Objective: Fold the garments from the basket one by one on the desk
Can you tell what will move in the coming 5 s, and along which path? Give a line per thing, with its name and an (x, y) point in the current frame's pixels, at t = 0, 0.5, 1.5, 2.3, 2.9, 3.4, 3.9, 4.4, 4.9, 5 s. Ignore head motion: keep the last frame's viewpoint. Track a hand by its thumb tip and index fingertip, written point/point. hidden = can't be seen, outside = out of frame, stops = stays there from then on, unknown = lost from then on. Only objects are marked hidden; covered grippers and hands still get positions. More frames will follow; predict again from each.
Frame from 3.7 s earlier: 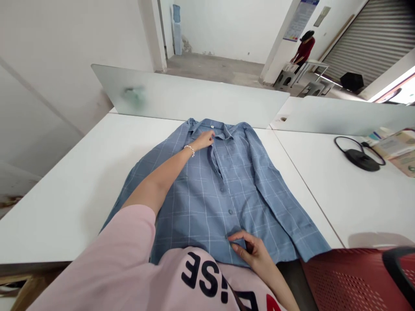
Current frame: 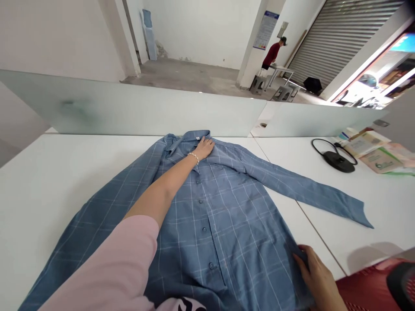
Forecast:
blue checked button-up shirt: (207, 214) (211, 217) (202, 226) (203, 227) (200, 237) (198, 232) (201, 238) (204, 246) (203, 255) (201, 256)
left hand: (210, 146)/(214, 147) (211, 149)/(216, 145) (181, 143)/(180, 142) (194, 155)/(196, 147) (195, 187)/(206, 182) (199, 233)/(208, 233) (207, 231)/(209, 231) (209, 237)/(220, 226) stops

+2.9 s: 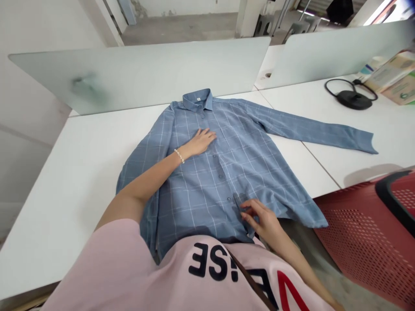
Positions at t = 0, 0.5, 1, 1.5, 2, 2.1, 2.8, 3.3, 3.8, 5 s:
left hand: (208, 140)/(216, 136) (216, 170)/(223, 171) (222, 167)/(224, 169) (224, 173)/(233, 167) (224, 173)/(232, 166) (224, 173)/(232, 166) (225, 172)/(231, 165) (224, 172)/(230, 165) (224, 171)/(230, 165) (227, 173)/(232, 165)
right hand: (243, 213)/(241, 210) (238, 192)/(230, 183) (237, 199)/(228, 195) (256, 232)/(255, 235) (253, 239)/(254, 243) (258, 239)/(257, 244) (243, 237)/(237, 228) (244, 268)/(238, 268) (245, 244)/(239, 254) (286, 185)/(280, 182)

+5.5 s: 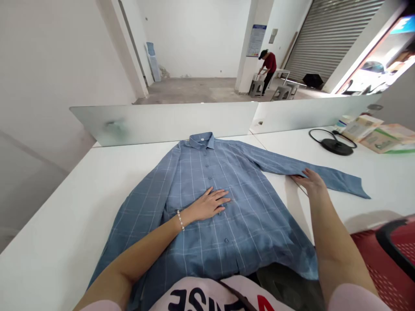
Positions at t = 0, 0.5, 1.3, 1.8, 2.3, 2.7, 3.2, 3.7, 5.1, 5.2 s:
left hand: (225, 209)/(231, 201) (225, 209)/(232, 200) (181, 167)/(181, 162) (177, 167)/(182, 162) (180, 168)/(181, 163) (183, 174)/(174, 161) (169, 173)/(167, 160) (175, 163)/(172, 152) (153, 183)/(158, 181) (144, 194)/(145, 191)

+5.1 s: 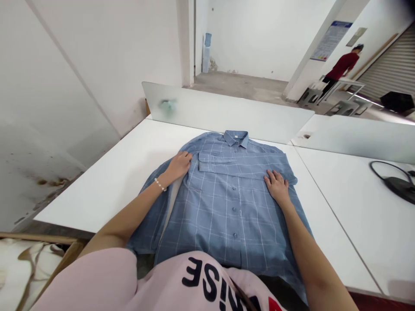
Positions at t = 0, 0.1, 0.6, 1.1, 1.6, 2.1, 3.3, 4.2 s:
left hand: (188, 162)/(192, 162) (179, 168)/(180, 166) (174, 168)/(175, 164) (191, 140)/(190, 136) (172, 135)/(173, 133) (210, 139)/(214, 135) (199, 153)/(197, 146) (207, 144)/(204, 134)
right hand: (266, 176)/(268, 171) (266, 176)/(268, 171) (250, 174)/(250, 168) (177, 194)/(182, 182) (202, 185)/(203, 187) (271, 164)/(270, 157) (280, 170)/(284, 168) unknown

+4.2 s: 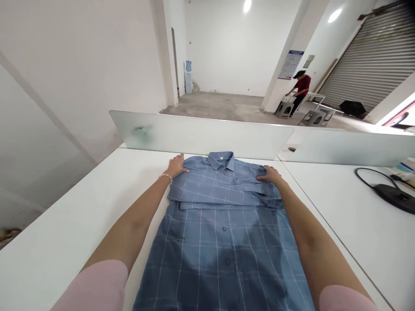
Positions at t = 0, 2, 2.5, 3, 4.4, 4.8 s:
blue checked button-up shirt: (225, 223) (227, 231) (228, 195) (230, 243) (226, 260) (225, 256)
left hand: (188, 170)/(184, 159) (194, 145)/(195, 143) (195, 121)/(201, 114) (154, 254)/(173, 249) (181, 192)/(177, 187) (169, 184)/(164, 186)

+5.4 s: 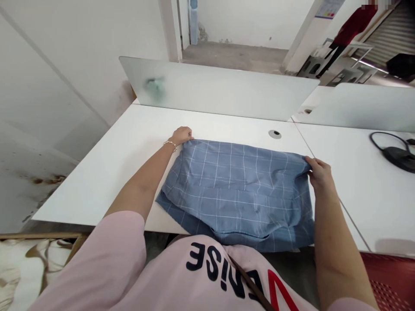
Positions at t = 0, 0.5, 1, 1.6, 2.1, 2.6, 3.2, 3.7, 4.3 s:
blue checked button-up shirt: (239, 192) (239, 188) (238, 189) (235, 188) (235, 187) (240, 193) (234, 193) (236, 194) (242, 184)
left hand: (193, 139)/(190, 138) (182, 128)/(179, 126) (178, 149)/(177, 146) (177, 189)/(167, 177) (184, 189)/(175, 178) (174, 185)/(163, 177) (193, 201)/(194, 195) (228, 222)/(233, 205) (251, 185)/(251, 170)
right hand: (304, 154)/(311, 164) (317, 160)/(324, 168) unknown

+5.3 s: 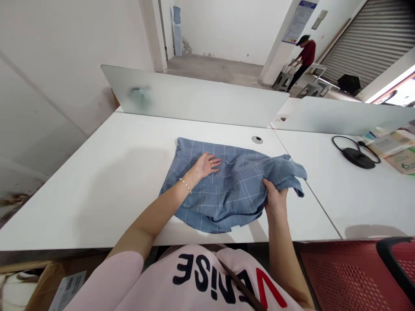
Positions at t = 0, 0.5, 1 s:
blue checked button-up shirt: (227, 183) (204, 184) (200, 186)
left hand: (209, 152)/(218, 155) (208, 158)/(211, 154) (228, 173)/(249, 172)
right hand: (263, 178)/(269, 171) (196, 203)/(188, 204) unknown

